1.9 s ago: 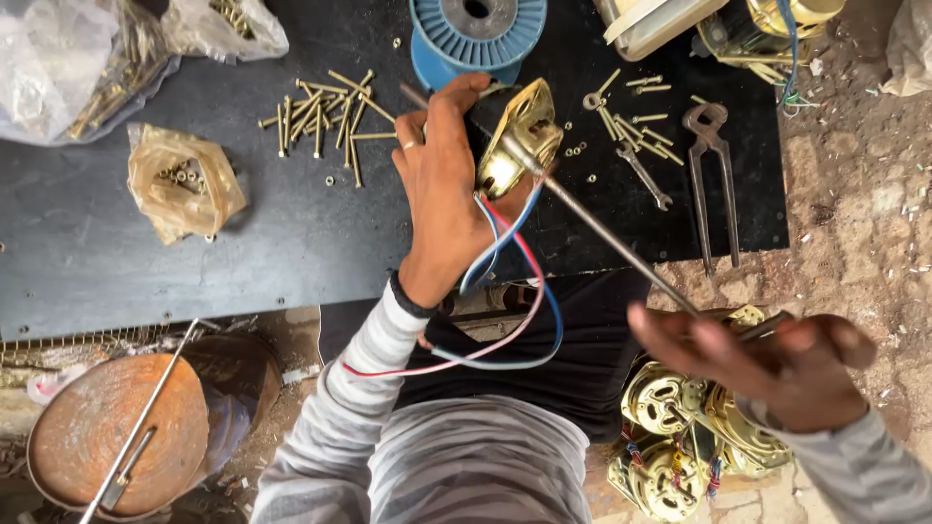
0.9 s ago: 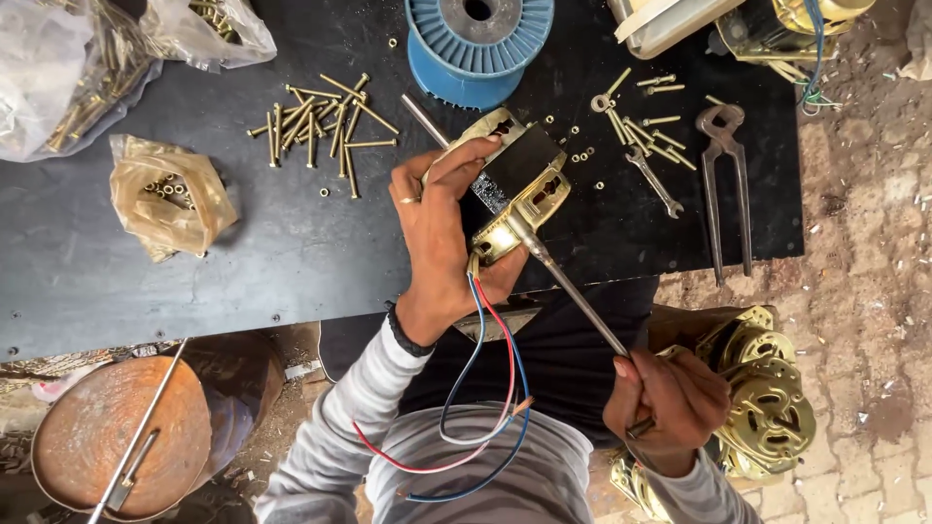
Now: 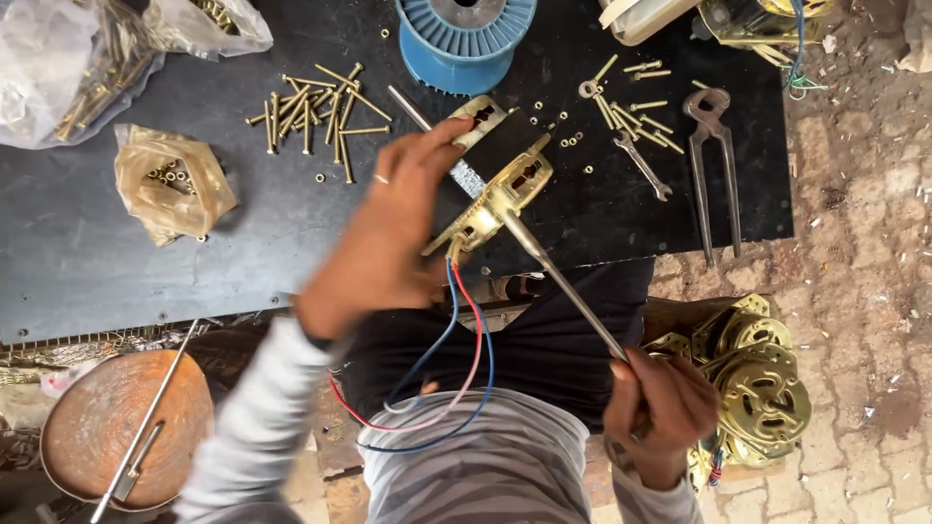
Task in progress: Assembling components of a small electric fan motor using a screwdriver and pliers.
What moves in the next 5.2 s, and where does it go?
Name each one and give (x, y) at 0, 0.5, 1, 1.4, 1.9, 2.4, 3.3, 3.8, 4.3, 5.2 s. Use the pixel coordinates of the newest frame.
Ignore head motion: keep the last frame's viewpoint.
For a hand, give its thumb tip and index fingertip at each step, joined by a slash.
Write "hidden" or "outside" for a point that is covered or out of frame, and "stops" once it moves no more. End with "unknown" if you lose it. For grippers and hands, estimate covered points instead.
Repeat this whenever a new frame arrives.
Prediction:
brass-coloured fan motor with wires: (491, 169) (493, 200) (456, 157) (468, 198) (484, 180) (482, 180) (490, 174) (489, 183) (478, 154) (487, 165)
T-handle socket wrench: (577, 300) (594, 325) (621, 311) (579, 319) (582, 317) (580, 309) (591, 316) (585, 315) (590, 299) (598, 298)
left hand: (453, 252)/(462, 147) (510, 195)/(490, 154) (485, 198)/(406, 129) (518, 237)/(421, 215) (527, 228)/(436, 201) (525, 223)/(435, 190) (524, 224)/(443, 180) (524, 229)/(439, 184) (520, 204)/(433, 156) (523, 213)/(456, 167)
right hand: (624, 358)/(627, 346) (625, 363)/(630, 354) (646, 355)/(644, 344) (616, 354)/(628, 335) (610, 337)/(616, 325) (596, 405)/(703, 299) (621, 337)/(679, 288) (636, 362)/(619, 336) (654, 365)/(609, 364) (644, 340)/(627, 329)

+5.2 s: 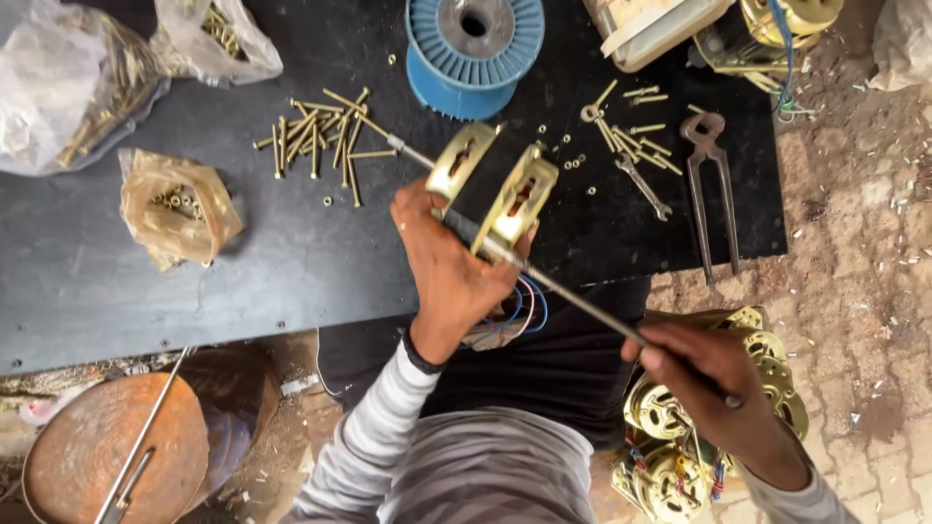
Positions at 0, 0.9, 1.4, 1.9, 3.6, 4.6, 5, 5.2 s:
T-handle socket wrench: (600, 314) (589, 326) (589, 319) (592, 321) (615, 276) (622, 263) (662, 258) (579, 207)
left hand: (526, 232)/(461, 190) (526, 232)/(453, 194) (524, 227)/(455, 186) (528, 228)/(456, 186) (528, 224)/(523, 124) (533, 229)/(547, 163) (531, 218)/(544, 150) (533, 222)/(547, 152)
right hand: (647, 356)/(630, 345) (631, 368)/(633, 343) (630, 348)/(626, 351) (637, 344)/(634, 380) (740, 322)/(643, 286) (660, 339)/(669, 312) (681, 311)/(721, 290) (602, 307)/(607, 270)

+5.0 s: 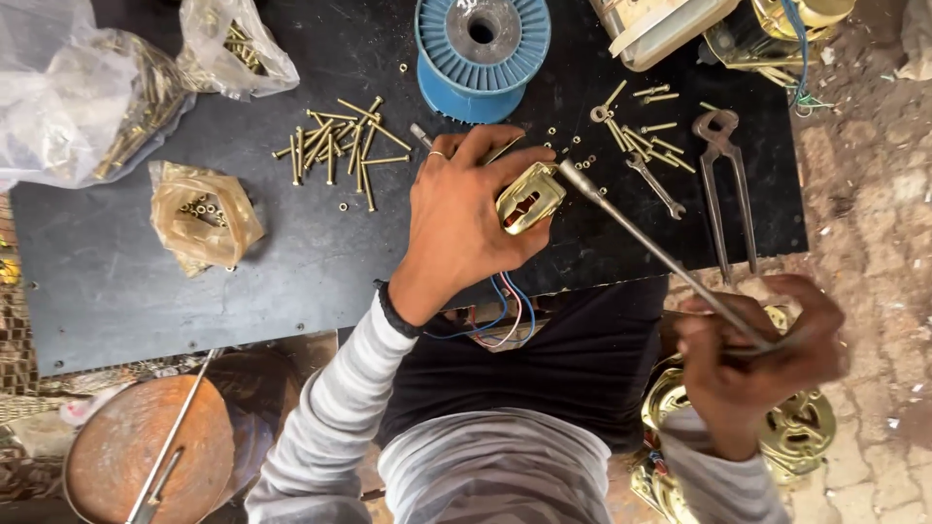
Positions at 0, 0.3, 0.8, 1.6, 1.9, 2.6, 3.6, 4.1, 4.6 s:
T-handle socket wrench: (664, 258) (584, 210) (616, 217) (617, 269) (622, 271) (661, 250) (626, 272) stops
left hand: (535, 222)/(546, 156) (538, 226)/(549, 158) (541, 230)/(551, 166) (536, 230)/(554, 166) (540, 231)/(555, 169) (541, 204)/(547, 141) (535, 233)/(554, 169) stops
right hand: (685, 309)/(723, 287) (610, 308)/(613, 272) (598, 282)/(593, 252) (666, 331)/(653, 298) (680, 318)/(651, 318) (695, 302)/(682, 308) (670, 316)/(665, 316) (666, 317)/(659, 333) (650, 309)/(644, 328)

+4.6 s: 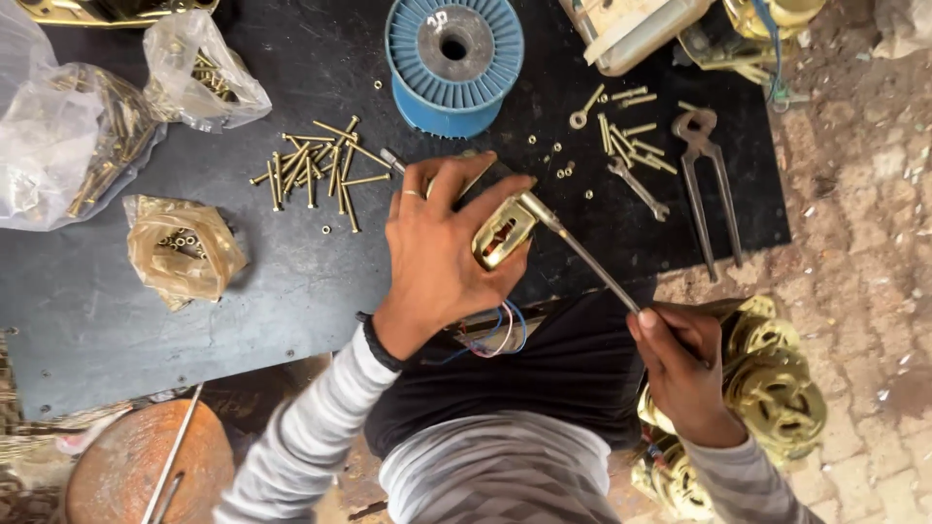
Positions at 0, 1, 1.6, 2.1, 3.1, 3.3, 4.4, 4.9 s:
brass-coloured fan motor with wires: (481, 218) (457, 229) (478, 281) (464, 244) (479, 243) (476, 237) (488, 242) (485, 243)
T-handle socket wrench: (607, 279) (654, 321) (623, 333) (616, 321) (780, 405) (747, 385) (601, 298) (600, 288)
left hand: (515, 246)/(527, 174) (490, 280)/(432, 189) (496, 321)/(466, 257) (460, 331)/(514, 303) (533, 282)/(495, 204) (495, 316)/(430, 188) (539, 239)/(513, 177) (530, 253)/(532, 244)
right hand: (639, 314)/(635, 333) (673, 371)/(661, 358) (649, 378)/(639, 362) (640, 371)/(623, 351) (765, 367)/(764, 349) (648, 357)/(631, 318) (601, 345)/(591, 315) (598, 333)/(595, 302)

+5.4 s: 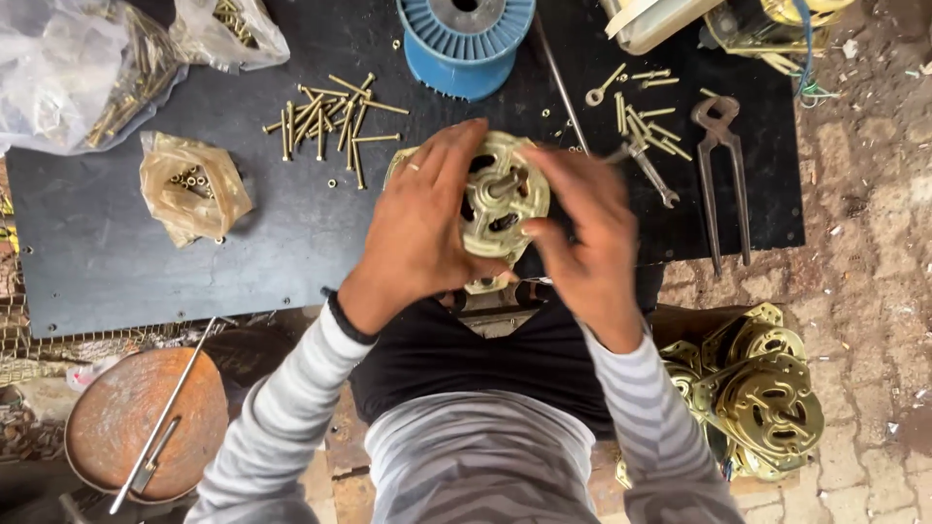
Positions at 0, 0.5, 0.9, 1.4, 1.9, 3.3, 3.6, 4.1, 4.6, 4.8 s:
brass-coloured fan motor with wires: (481, 201) (480, 221) (488, 207) (496, 197) (491, 200) (492, 193) (492, 193) (497, 188) (487, 202) (495, 200)
dark steel pincer pliers: (721, 166) (721, 166) (721, 166) (737, 170) (729, 164) (635, 365) (609, 378) (656, 311) (627, 273) (625, 265)
left hand: (508, 279)/(479, 122) (491, 290)/(476, 145) (526, 267)/(465, 158) (547, 249)/(482, 160) (543, 266)/(491, 170) (619, 369)/(637, 353) (623, 346)/(660, 335) (517, 265)/(518, 144) (500, 91)/(491, 98) (537, 110)/(499, 132)
right hand: (523, 200)/(540, 146) (515, 188)/(477, 180) (523, 203)/(523, 190) (719, 217)/(763, 201) (789, 196)/(762, 179) (644, 399)/(669, 325) (626, 392)/(610, 367) (640, 311)/(603, 287) (643, 295)/(600, 246) (639, 288)/(603, 241)

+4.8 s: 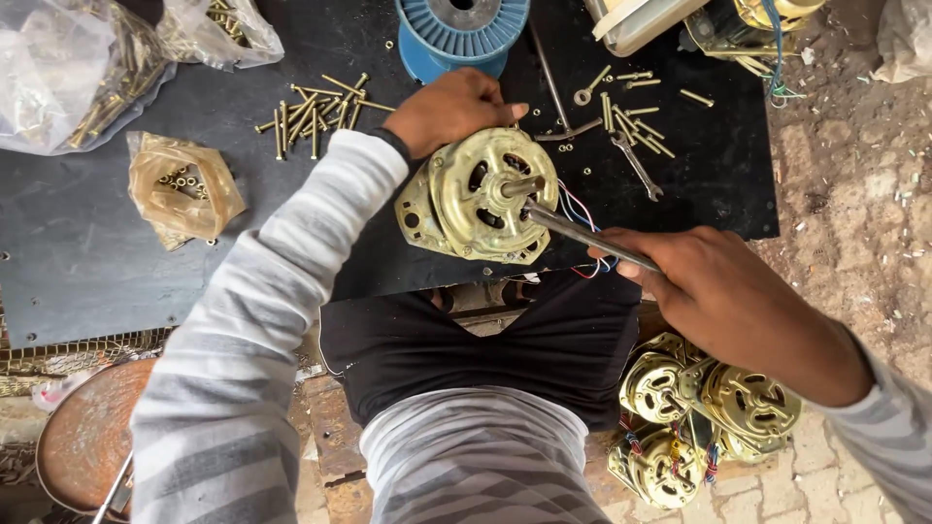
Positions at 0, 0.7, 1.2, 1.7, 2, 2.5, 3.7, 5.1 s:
brass-coloured fan motor with wires: (485, 195) (484, 192) (478, 197) (478, 204) (479, 218) (478, 197) (472, 221) (482, 184)
dark steel pincer pliers: (619, 252) (619, 239) (618, 237) (622, 268) (632, 284) (648, 261) (616, 286) (620, 243)
left hand: (528, 106)/(489, 128) (524, 110)/(499, 137) (507, 101)/(474, 137) (510, 105)/(488, 129) (494, 119)/(463, 149) (401, 135)/(399, 170) (457, 138)/(422, 186) (485, 97)/(452, 117)
right hand: (629, 276)/(594, 232) (612, 255)/(596, 247) (621, 266)/(626, 281) (639, 284)/(627, 298) (633, 295)/(618, 294) (632, 281)/(619, 277) (619, 302)/(620, 317) (611, 268)/(648, 299)

